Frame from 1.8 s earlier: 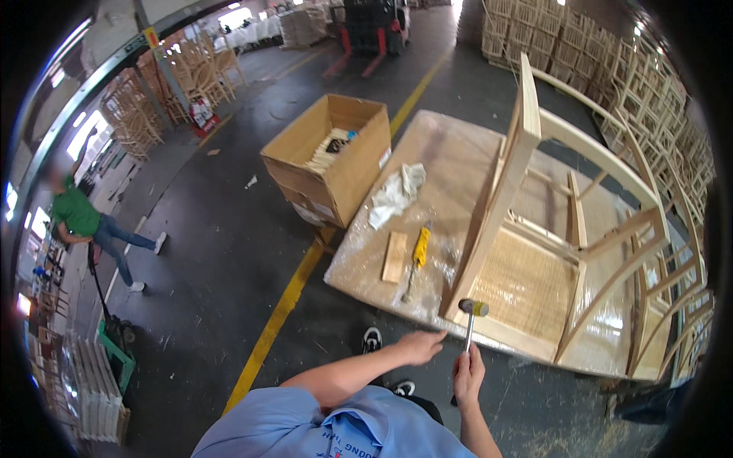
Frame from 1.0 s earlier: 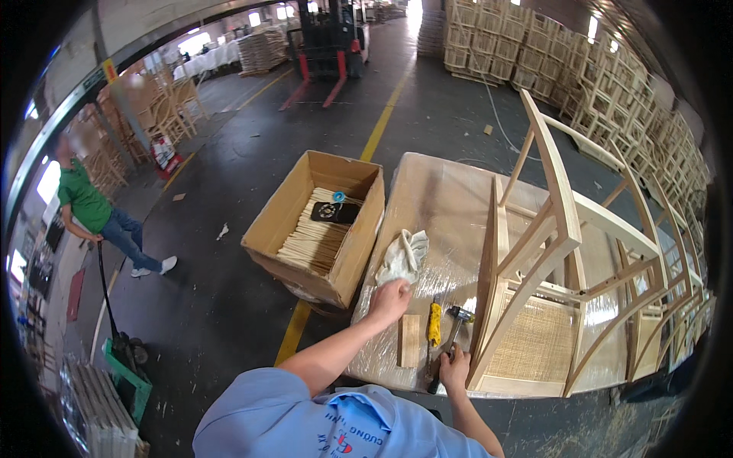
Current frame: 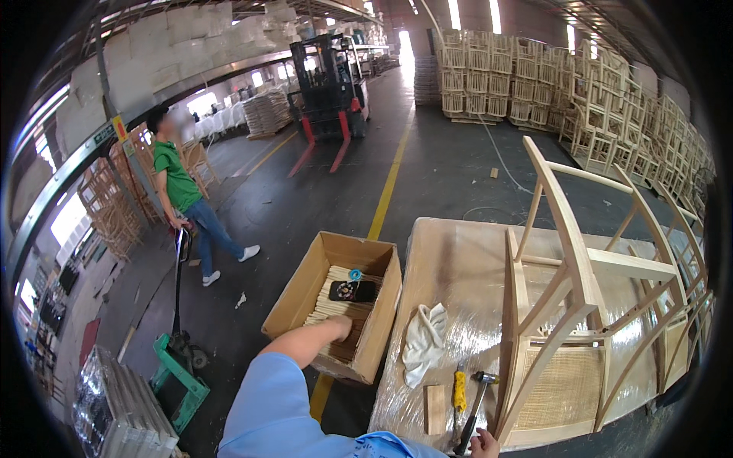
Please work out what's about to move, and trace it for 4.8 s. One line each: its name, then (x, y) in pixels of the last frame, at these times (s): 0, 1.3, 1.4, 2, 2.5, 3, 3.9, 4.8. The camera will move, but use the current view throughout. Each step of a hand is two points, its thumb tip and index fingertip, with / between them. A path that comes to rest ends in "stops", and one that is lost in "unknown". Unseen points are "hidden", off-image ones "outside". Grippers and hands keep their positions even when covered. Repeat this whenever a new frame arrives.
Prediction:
thin wooden spline strip: hidden (531, 426) (552, 446) (583, 437) (584, 394) (593, 385) (591, 390) hidden
left hand: (337, 337)/(339, 333) (513, 440)/(519, 433) (532, 454)/(537, 448) (575, 431)/(574, 428) (582, 401)/(586, 406) (589, 391)/(592, 399) (586, 391)/(593, 400) (591, 394)/(596, 396)
right hand: (475, 438)/(476, 430) outside/(557, 457) (587, 452)/(582, 445) (597, 444)/(592, 443) (582, 444)/(577, 441) (569, 452)/(564, 449) (579, 433)/(585, 434) (577, 430)/(579, 434)

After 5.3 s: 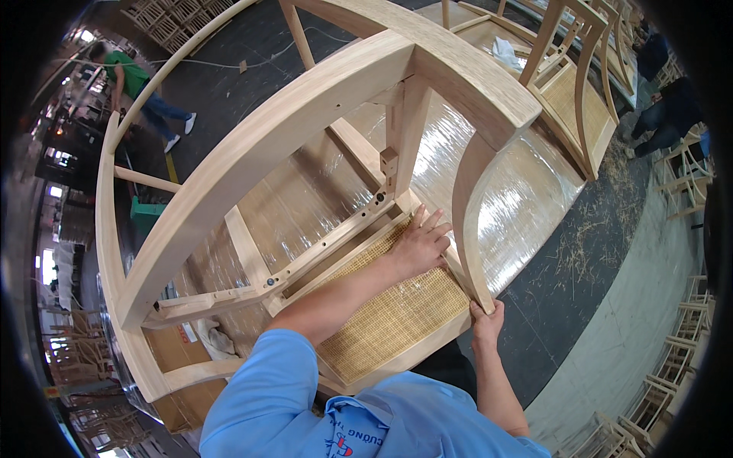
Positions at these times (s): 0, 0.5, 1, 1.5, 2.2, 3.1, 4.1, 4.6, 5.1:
mallet with black and yellow head: (303, 400) (303, 400) (303, 400) (303, 400) (303, 400) (303, 400) (293, 371) (306, 412) (522, 373)
small wooden block: (278, 400) (278, 400) (278, 400) (278, 400) (278, 400) (278, 400) (271, 385) (262, 436) (380, 286)
left hand: (445, 264)/(449, 239) (445, 266)/(449, 241) (446, 254)/(454, 222) (440, 265)/(448, 245) (452, 275)/(430, 242) (459, 271)/(434, 236) (287, 388)/(262, 380) (278, 435)/(253, 423) (395, 287)/(362, 258)
right hand: (472, 301)/(484, 299) (473, 300)/(485, 298) (471, 304)/(481, 302) (469, 298)/(486, 296) (461, 299)/(479, 294) (493, 310)/(492, 302) (324, 385)/(329, 366) (353, 411)/(352, 397) (517, 378)/(522, 367)

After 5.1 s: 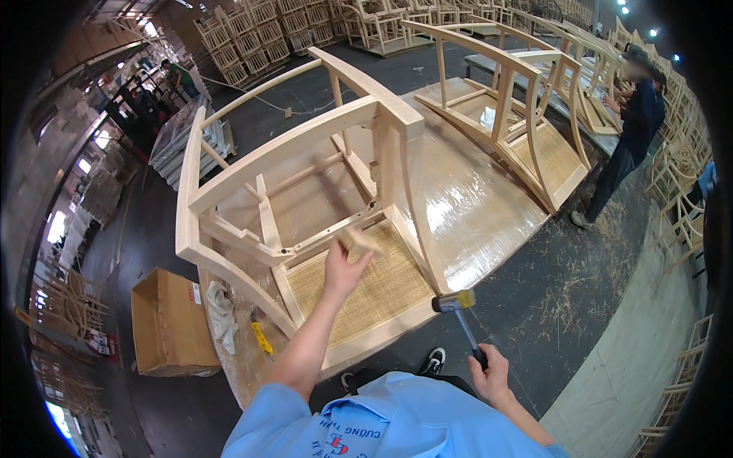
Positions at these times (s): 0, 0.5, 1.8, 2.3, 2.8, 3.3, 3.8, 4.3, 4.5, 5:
mallet with black and yellow head: (465, 327) (471, 282) (422, 219) (434, 243) (458, 254) (460, 266) (470, 289) (485, 304) (478, 301) (475, 308)
small wooden block: (360, 243) (387, 204) (395, 222) (403, 236) (415, 247) (421, 260) (431, 273) (437, 281) (438, 285) (441, 288)
left hand: (371, 252)/(352, 229) (397, 216)/(383, 199) (406, 237)/(394, 217) (411, 245)/(401, 223) (421, 258)/(410, 236) (424, 268)/(412, 245) (433, 286)/(426, 260) (436, 294)/(430, 270) (437, 296)/(431, 272) (440, 298)/(434, 276)
right hand: (472, 359)/(477, 349) (474, 315)/(477, 310) (441, 258)/(440, 237) (452, 275)/(449, 256) (466, 289)/(465, 267) (473, 302)/(470, 283) (478, 318)/(480, 295) (484, 332)/(488, 309) (483, 336)/(485, 314) (484, 339)/(484, 317)

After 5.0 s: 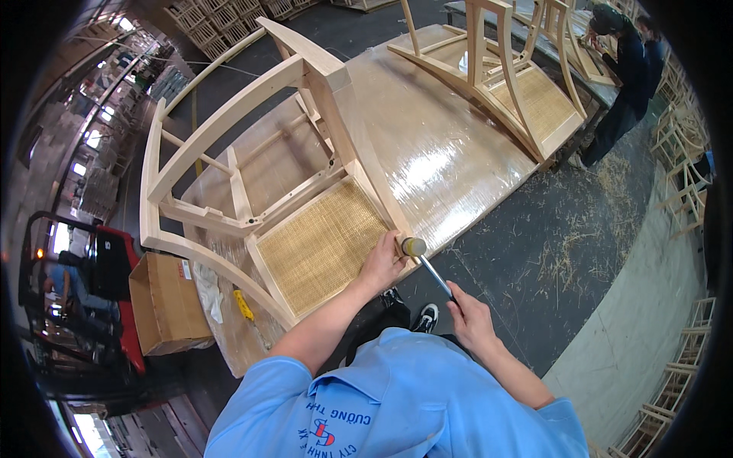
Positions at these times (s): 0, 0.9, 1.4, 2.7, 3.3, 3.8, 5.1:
mallet with black and yellow head: (432, 271) (385, 197) (358, 166) (398, 208) (406, 234) (430, 248) (380, 298)
small wooden block: (400, 247) (344, 164) (351, 174) (373, 203) (381, 219) (391, 236) (332, 295)
left hand: (407, 256)/(398, 233) (355, 171)/(339, 155) (361, 179)/(348, 165) (382, 212)/(369, 189) (392, 229)/(381, 205) (399, 243)/(390, 219) (337, 308)/(322, 287)
right hand: (451, 303)/(450, 280) (411, 239)/(409, 214) (392, 203)/(381, 174) (425, 247)/(420, 218) (435, 273)/(429, 243) (445, 283)/(446, 253) (408, 322)/(401, 303)

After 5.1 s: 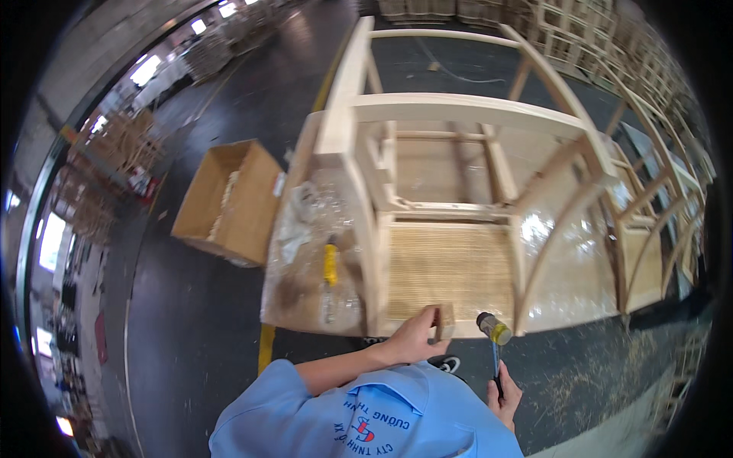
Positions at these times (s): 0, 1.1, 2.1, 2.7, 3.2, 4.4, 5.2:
mallet with black and yellow head: (496, 355) (353, 241) stops
small wooden block: (443, 323) (300, 288) stops
yellow utility knife: (330, 263) (308, 263) (505, 305) (506, 301) (504, 301) (504, 302) (511, 330)
left hand: (446, 339)/(442, 311) (311, 275)/(307, 259) (491, 281)/(498, 265) (501, 290)/(509, 266) (502, 290)/(509, 268) (499, 291)/(505, 274) (492, 287)/(502, 278)
right hand: (492, 382)/(497, 364) (344, 313)/(344, 301) (496, 318)/(510, 306) (496, 316)/(507, 303) (495, 317)/(506, 304) (495, 319)/(505, 307) (500, 346)/(513, 330)

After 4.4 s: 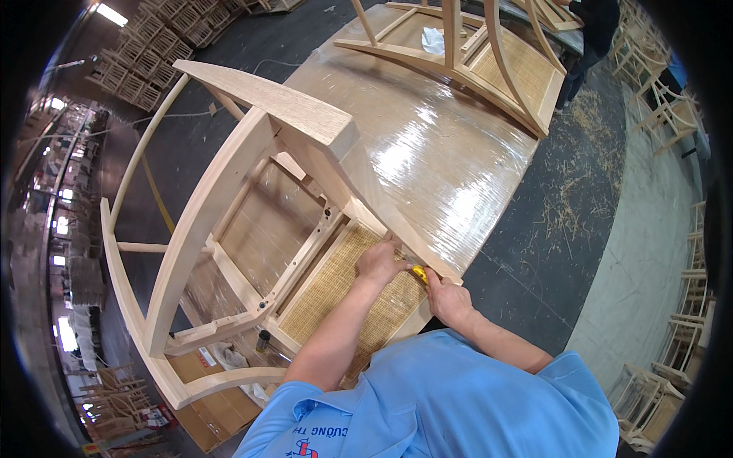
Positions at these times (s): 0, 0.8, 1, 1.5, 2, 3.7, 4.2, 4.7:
yellow utility knife: (420, 274) (450, 291) (464, 298) (476, 282) (371, 381) (288, 399) hidden hidden
wooden chair frame with woven cane back: (295, 261) (295, 261) (295, 261) (295, 261) (295, 261) (270, 312) (303, 426) hidden
left hand: (408, 268)/(400, 246) (399, 270)/(402, 251) (405, 283)/(418, 272) (438, 309)/(438, 308) (398, 382)/(399, 377) (396, 352)/(408, 333) (461, 416)/(458, 401) unknown
right hand: (430, 290)/(429, 269) (456, 306)/(454, 282) (469, 315)/(470, 289) (481, 297)/(478, 271) (389, 380)/(371, 365) (201, 240)/(198, 241) unknown

